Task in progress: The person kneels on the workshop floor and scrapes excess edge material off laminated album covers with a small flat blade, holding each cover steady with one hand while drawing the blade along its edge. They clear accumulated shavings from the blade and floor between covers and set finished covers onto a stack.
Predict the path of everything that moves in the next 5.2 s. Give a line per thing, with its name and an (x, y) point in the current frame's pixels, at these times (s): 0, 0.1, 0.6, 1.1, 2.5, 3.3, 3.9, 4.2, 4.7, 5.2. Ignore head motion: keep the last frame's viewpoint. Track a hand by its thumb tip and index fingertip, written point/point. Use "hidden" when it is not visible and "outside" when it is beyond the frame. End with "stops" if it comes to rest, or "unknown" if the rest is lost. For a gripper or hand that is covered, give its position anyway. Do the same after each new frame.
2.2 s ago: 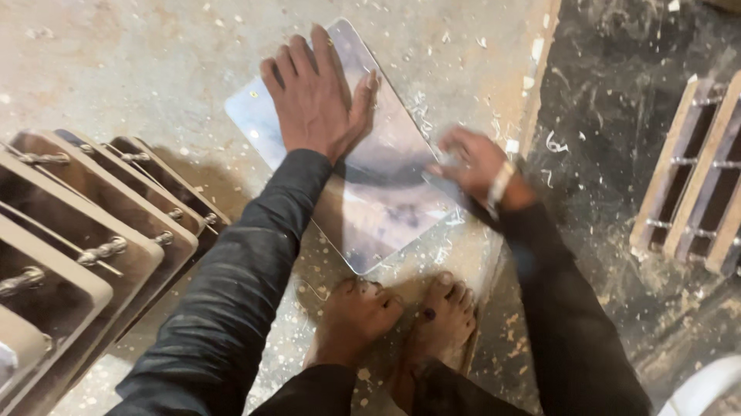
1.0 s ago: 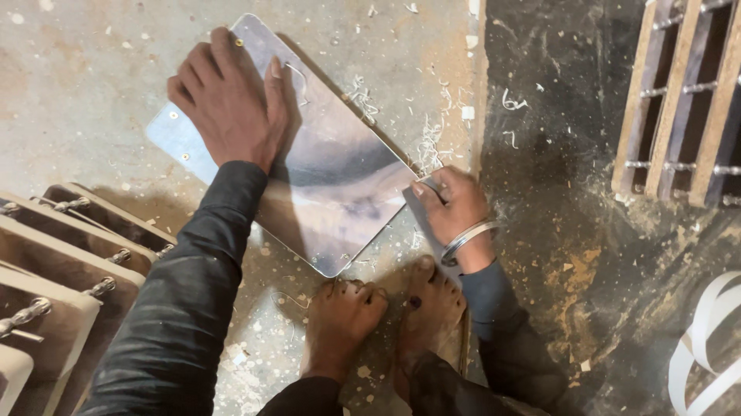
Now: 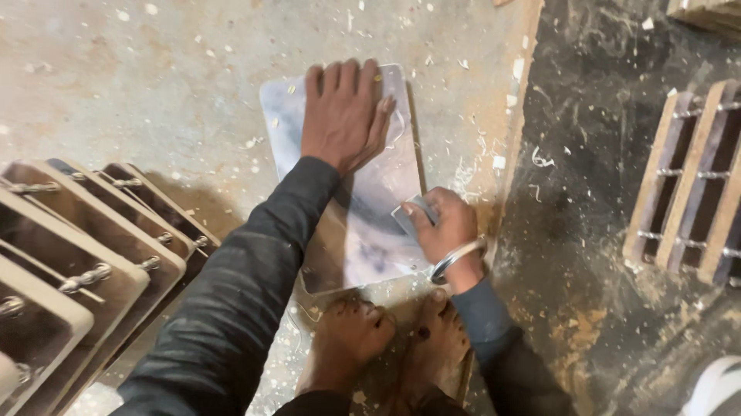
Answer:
marbled laminated panel with dark streak and metal rail: (345, 179) (350, 179) (360, 197) (358, 199) (366, 199) (461, 38) outside outside outside outside
flat slotted metal blade: (417, 220) (413, 234) (431, 222) (467, 222) (456, 224) stops
left hand: (390, 101)/(374, 59) (395, 102)/(387, 72) (407, 124)/(401, 92) (324, 176)/(275, 138) (309, 183)/(300, 187) (345, 172)/(307, 128) unknown
right hand: (409, 208)/(419, 204) (408, 221)/(415, 217) (431, 178)/(438, 194) (465, 171)/(474, 175) (402, 214)/(431, 189) (481, 159)/(540, 54) outside unknown

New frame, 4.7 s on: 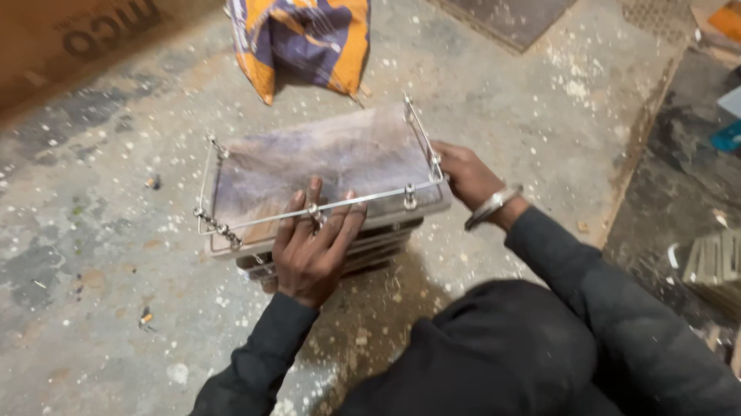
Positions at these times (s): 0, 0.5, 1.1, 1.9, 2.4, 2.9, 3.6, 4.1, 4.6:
marbled laminated panel with dark streak and metal rail: (322, 176) (319, 179) (309, 177) (425, 173) stops
flat slotted metal blade: (523, 333) (523, 333) (523, 333) (523, 333) (518, 326) (501, 324) (511, 401) (564, 367) (653, 319)
clump of white curly shavings: (544, 305) (544, 305) (544, 305) (544, 305) (544, 305) (544, 305) (538, 324) (585, 309) (636, 277)
left hand: (347, 221)/(361, 201) (343, 226)/(356, 210) (343, 236)/(344, 209) (335, 272)/(330, 253) (446, 309)/(452, 313) (426, 350)/(429, 353) (495, 337)/(508, 317) (554, 310)/(546, 309) (617, 273)/(605, 276)
right hand: (429, 168)/(412, 152) (406, 157)/(395, 146) (396, 154)/(392, 135) (588, 250)/(606, 235) (499, 329)/(533, 319) (494, 335)/(513, 326) (515, 402)/(518, 393) (564, 368)/(567, 359) (628, 344)/(664, 280)

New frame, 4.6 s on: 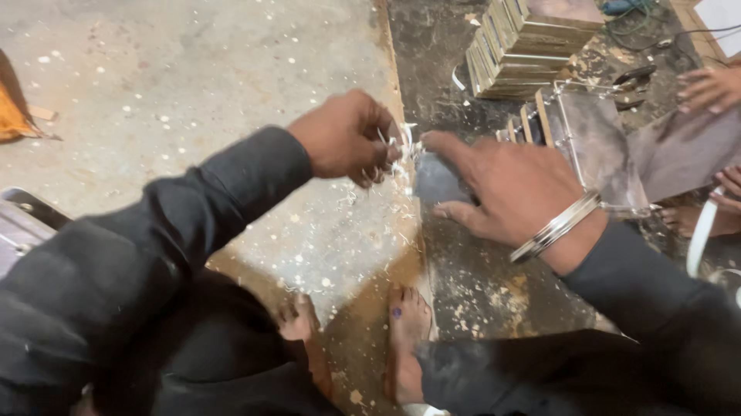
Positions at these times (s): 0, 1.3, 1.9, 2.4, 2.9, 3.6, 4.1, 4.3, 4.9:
flat slotted metal blade: (440, 179) (421, 167) (448, 174) (455, 252) (470, 257) (397, 215) (376, 223) (394, 213) (348, 241)
clump of white curly shavings: (404, 153) (385, 164) (401, 171) (370, 198) (353, 203) stops
left hand: (399, 153)/(395, 160) (379, 148)/(379, 161) (394, 150)/(396, 160) (369, 207)/(373, 196) (399, 290)/(400, 277) (342, 248)/(340, 247) (328, 219)/(322, 199) (344, 221)/(336, 191) (347, 239)/(353, 227)
right hand: (440, 213)/(431, 134) (404, 204)/(400, 122) (408, 175)/(414, 149) (454, 216)/(465, 200) (456, 255)/(487, 229) (402, 237)/(405, 228) (393, 240)/(395, 230) (396, 239)/(398, 229) (404, 267)/(410, 254)

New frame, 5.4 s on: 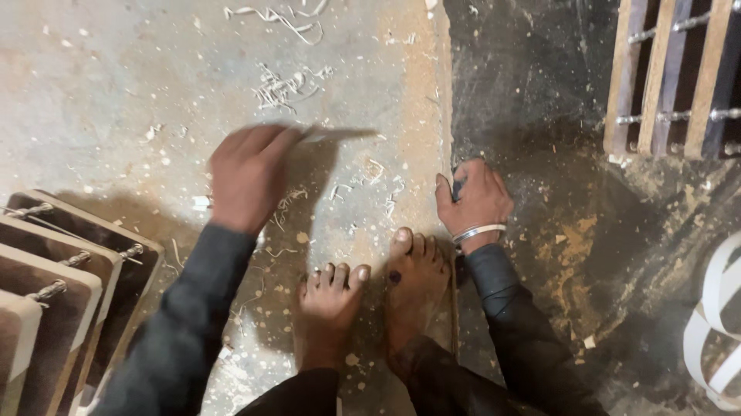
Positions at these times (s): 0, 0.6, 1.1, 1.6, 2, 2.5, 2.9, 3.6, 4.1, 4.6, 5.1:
flat slotted metal blade: (330, 134) (294, 149) outside (297, 123) (352, 155) (295, 172) (266, 196) (392, 129) (413, 141) (379, 135) (378, 138)
left hand: (289, 147)/(301, 129) (300, 160)/(307, 135) outside (303, 139)/(313, 113) (362, 179)/(366, 160) (289, 195)/(312, 180) (252, 217)/(268, 193) (343, 160)/(346, 140) (240, 193)/(268, 172) outside (345, 185)/(345, 153)
right hand: (441, 179)/(461, 177) (443, 181)/(462, 180) (432, 154)/(447, 157) (433, 162)/(442, 157) (434, 156)/(442, 153) (436, 158)/(442, 155) (441, 157)/(444, 153) (391, 151)/(393, 114) (450, 136)/(443, 117) (393, 130)/(386, 96) (399, 130)/(397, 115)

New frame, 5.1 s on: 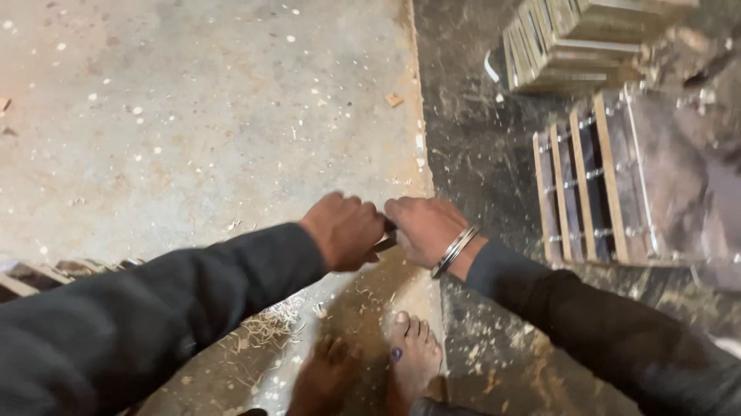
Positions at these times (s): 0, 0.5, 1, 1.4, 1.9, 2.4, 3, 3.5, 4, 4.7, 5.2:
flat slotted metal blade: (387, 233) (429, 233) (459, 247) (473, 261) (438, 289) (440, 289) outside outside (587, 335) (395, 254) (377, 288)
pale marbled laminated panel with metal rail: hidden (723, 214) (723, 214) (723, 214) (723, 214) (723, 214) outside (612, 414) (503, 253) (339, 197) (309, 210)
left hand: (362, 263)/(364, 242) (337, 292)/(329, 268) (338, 287)/(332, 263) (347, 272)/(339, 249) (364, 284)/(357, 260) (384, 279)/(370, 259) (376, 270)/(372, 249) (355, 263)/(348, 245) (416, 226)/(427, 150) (322, 176)/(294, 162) (333, 182)/(313, 166)
right hand: (402, 229)/(400, 220) (433, 237)/(431, 228) (445, 249)/(448, 242) (480, 219)/(469, 232) (415, 235)/(422, 268) (428, 226)/(429, 248) outside outside (538, 304)/(556, 303) (389, 228)/(396, 222) (375, 268)/(374, 268)

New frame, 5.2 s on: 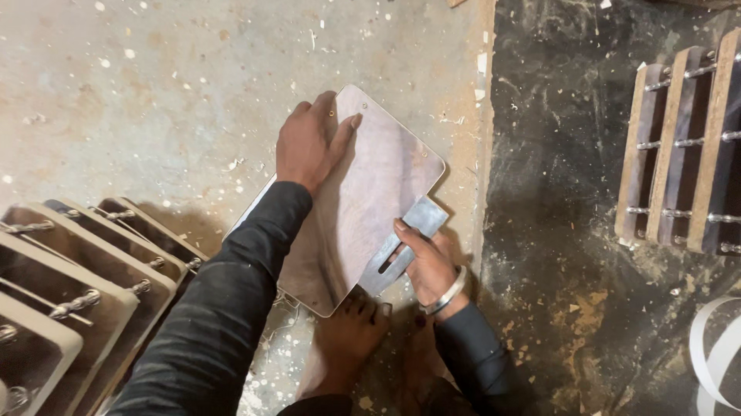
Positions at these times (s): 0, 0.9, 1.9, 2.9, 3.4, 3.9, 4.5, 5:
flat slotted metal blade: (402, 246) (413, 291) (451, 238) (430, 213) (410, 188) (447, 190) (447, 204) (443, 212)
pale marbled laminated panel with metal rail: (342, 202) (324, 224) (318, 226) (296, 229) (295, 232) (300, 234) (301, 232) (308, 237)
left hand: (360, 116)/(334, 91) (350, 157)/(335, 119) (344, 156)/(331, 136) (358, 233)/(349, 190) (368, 228)/(335, 188) (370, 227)/(337, 185) (360, 225)/(332, 185) (355, 229)/(327, 187)
right hand: (402, 225)/(400, 224) (405, 258)/(406, 252) (441, 209)/(461, 183) (451, 234)/(443, 188) (416, 177)/(436, 146) (439, 187)/(482, 163) (440, 205)/(514, 182) (440, 213)/(503, 196)

